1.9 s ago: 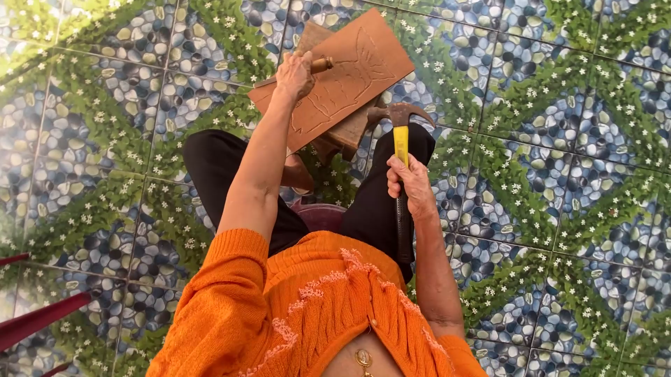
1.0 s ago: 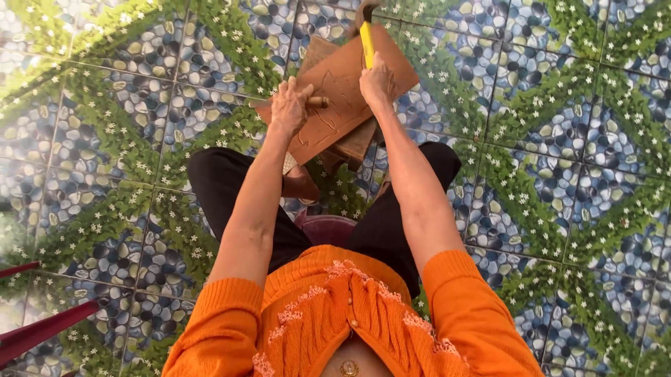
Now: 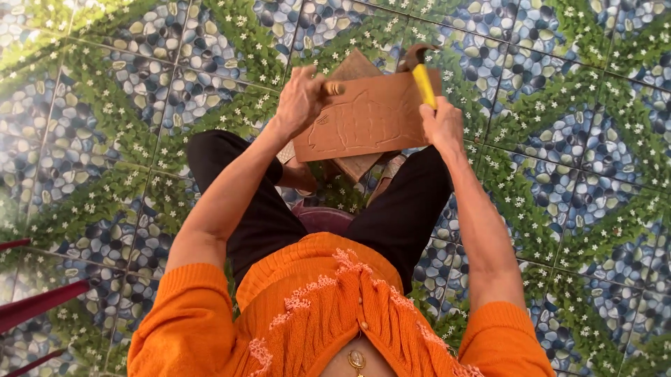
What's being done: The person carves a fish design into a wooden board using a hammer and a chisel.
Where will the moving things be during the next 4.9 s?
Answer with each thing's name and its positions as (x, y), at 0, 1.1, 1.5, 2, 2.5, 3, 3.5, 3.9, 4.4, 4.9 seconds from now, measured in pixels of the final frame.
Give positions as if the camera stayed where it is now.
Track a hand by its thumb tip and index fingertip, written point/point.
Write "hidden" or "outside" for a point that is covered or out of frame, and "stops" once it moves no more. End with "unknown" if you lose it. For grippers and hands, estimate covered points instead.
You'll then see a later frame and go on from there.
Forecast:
yellow-handled claw hammer: (423, 82) (397, 132) (390, 127) (381, 139) (386, 138) (373, 147) (381, 150) (361, 181) (346, 208) (346, 193)
wooden-handled chisel: (324, 89) (333, 102) (343, 107) (344, 109) (345, 111) (341, 120) (344, 121) (336, 133) (334, 139) (330, 140)
left hand: (334, 92)/(321, 88) (344, 119)/(343, 109) (348, 120)/(347, 110) (359, 116)/(347, 114) (357, 120)/(346, 117) (355, 123)/(347, 124) (355, 125)/(350, 119) (356, 142)/(353, 132) (347, 138)/(345, 123) (345, 143)/(343, 129)
right hand: (426, 107)/(430, 111) (403, 164)/(394, 164) (399, 161)/(390, 153) (391, 168)/(389, 150) (397, 171)/(393, 153) (382, 176)/(380, 158) (396, 179)/(382, 166) (374, 204)/(371, 187) (363, 232)/(361, 208) (360, 217)/(358, 201)

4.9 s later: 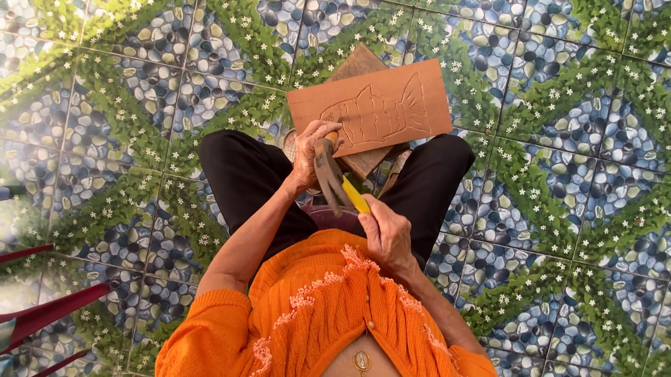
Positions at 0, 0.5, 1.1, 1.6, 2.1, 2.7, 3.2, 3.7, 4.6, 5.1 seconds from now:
yellow-handled claw hammer: (347, 188) (341, 203) (348, 194) (355, 184) (360, 181) (339, 197) (338, 180) (333, 198) (341, 201) (339, 211)
left hand: (347, 139)/(344, 126) (345, 138)/(341, 125) (345, 132)/(339, 122) (349, 131)/(346, 122) (352, 128)/(346, 120) (344, 127)/(339, 117) (339, 125)/(337, 116) (338, 130)/(336, 120) (338, 135)/(336, 122) (335, 134)/(332, 123)
right hand: (362, 213)/(360, 197) (357, 224)/(355, 204) (362, 220)/(362, 206) (367, 209)/(367, 199) (372, 200)/(370, 201) (350, 217)/(355, 206) (351, 201)/(357, 196) (346, 216)/(352, 206) (354, 217)/(359, 211) (352, 225)/(357, 217)

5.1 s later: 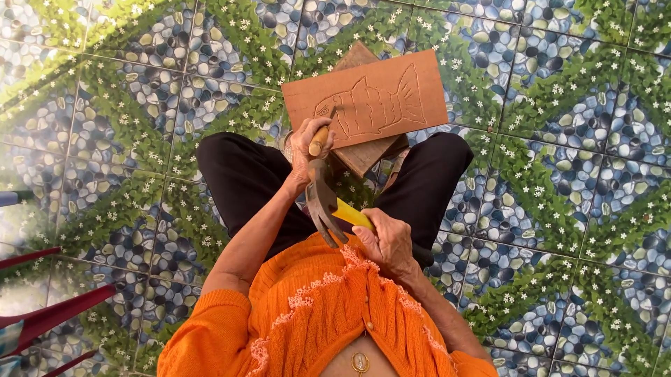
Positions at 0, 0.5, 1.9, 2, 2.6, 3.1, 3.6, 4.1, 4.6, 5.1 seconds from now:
yellow-handled claw hammer: (341, 210) (351, 211) (348, 204) (347, 205) (341, 202) (341, 191) (367, 179) (437, 157) (441, 160) (453, 151)
wooden-handled chisel: (322, 134) (330, 143) (332, 141) (333, 140) (331, 134) (331, 133) (320, 126) (338, 70) (340, 85) (331, 69)
left hand: (337, 133)/(334, 123) (339, 141)/(338, 132) (342, 139)/(338, 131) (343, 136)/(338, 130) (340, 131)/(338, 123) (339, 131)/(336, 123) (332, 119)/(332, 114) (344, 68)/(344, 65) (346, 85)/(343, 88) (352, 73)/(347, 74)
right hand: (354, 225)/(359, 217) (363, 227)/(368, 217) (358, 220)/(365, 212) (356, 222)/(365, 212) (351, 218)/(359, 208) (352, 209)/(359, 204) (369, 201)/(375, 218) (422, 184)/(423, 186) (425, 186)/(426, 188) (441, 176)/(436, 184)

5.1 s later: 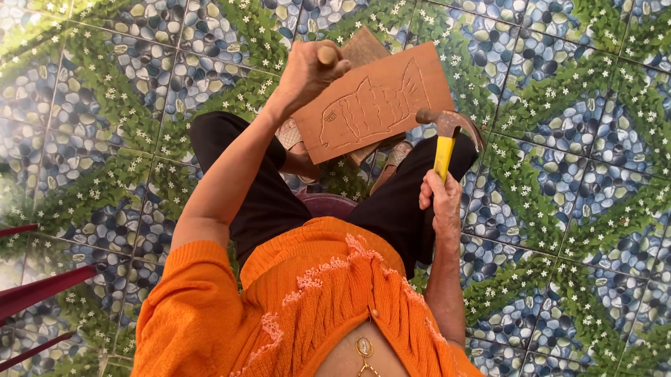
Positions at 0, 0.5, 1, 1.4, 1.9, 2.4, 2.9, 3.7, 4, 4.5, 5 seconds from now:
yellow-handled claw hammer: (445, 149) (438, 147) (436, 148) (405, 155) (331, 172) (336, 184) (333, 196) (414, 159) (415, 161) (426, 163) (422, 166)
wooden-handled chisel: (328, 59) (312, 106) (321, 111) (326, 122) (320, 119) (324, 126) (323, 131) (303, 141) (303, 139) (322, 109) (321, 113)
left hand: (349, 65)/(344, 65) (332, 115)/(329, 104) (344, 114)/(339, 107) (342, 123)/(339, 115) (333, 121)/(330, 114) (337, 118)/(332, 118) (339, 131)/(333, 123) (312, 141)/(308, 131) (303, 142)/(299, 132) (339, 113)/(336, 96) (336, 115)/(329, 104)
right hand: (432, 173)/(427, 181) (424, 169)/(421, 178) (422, 169)/(422, 180) (408, 178)/(401, 188) (343, 191)/(354, 182) (349, 203)/(354, 195) (345, 213)/(350, 200) (417, 184)/(400, 194) (418, 185)/(401, 194) (428, 187)/(409, 194) (423, 190)/(407, 198)

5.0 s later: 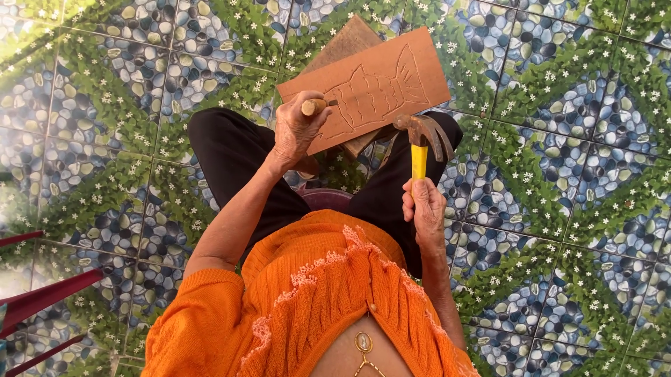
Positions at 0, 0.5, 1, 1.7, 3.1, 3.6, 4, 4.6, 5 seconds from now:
yellow-handled claw hammer: (419, 156) (416, 152) (411, 148) (358, 136) (390, 112) (368, 128) (363, 131) (387, 129) (408, 125)
wooden-handled chisel: (316, 106) (320, 105) (326, 110) (319, 101) (325, 100) (335, 95) (332, 93) (296, 119) (295, 97)
left hand: (331, 107)/(323, 96) (335, 108)/(325, 101) (339, 111)/(328, 106) (345, 100)/(335, 102) (347, 101)/(334, 90) (353, 99)/(338, 96) (342, 97)/(345, 87) (303, 118)/(295, 112) (297, 94)/(292, 90)
right hand: (421, 180)/(406, 189) (420, 177)/(404, 186) (415, 174)/(399, 184) (373, 153)/(370, 159) (406, 137)/(393, 154) (386, 150)/(383, 156) (382, 155)/(382, 156) (403, 154)/(391, 167) (420, 151)/(403, 164)

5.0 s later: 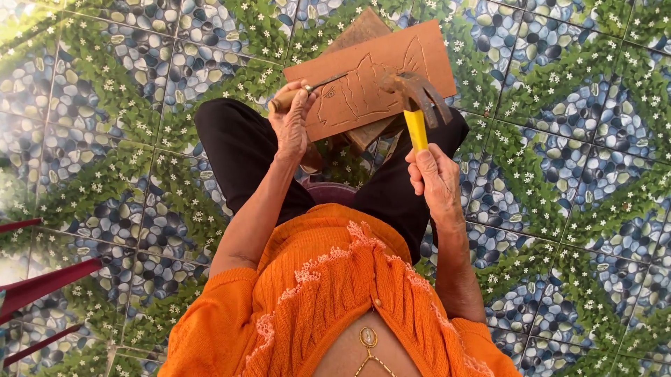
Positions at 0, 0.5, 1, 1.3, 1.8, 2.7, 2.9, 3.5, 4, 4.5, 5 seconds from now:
yellow-handled claw hammer: (415, 124) (417, 127) (414, 129) (398, 125) (369, 131) (410, 129) (411, 128) (410, 130) (400, 129) (359, 127) (350, 131)
wooden-handled chisel: (300, 92) (312, 100) (318, 103) (325, 100) (317, 108) (305, 119) (305, 110) (310, 109) (315, 110) (319, 102) (327, 89)
left hand: (302, 88)/(297, 85) (328, 100)/(320, 89) (336, 102)/(327, 95) (343, 97)/(335, 88) (358, 112)/(353, 95) (312, 119)/(307, 105) (315, 109)/(309, 96) (323, 109)/(317, 97) (330, 109)/(326, 97) (339, 96)/(337, 87) (349, 89)/(339, 86)
right hand: (426, 150)/(409, 163) (428, 155)/(411, 167) (426, 156)/(409, 168) (411, 149)/(398, 161) (383, 150)/(384, 151) (421, 154)/(406, 168) (422, 153)/(406, 168) (421, 155)/(406, 170) (414, 154)/(400, 169) (381, 147)/(375, 148) (371, 145)/(368, 150)

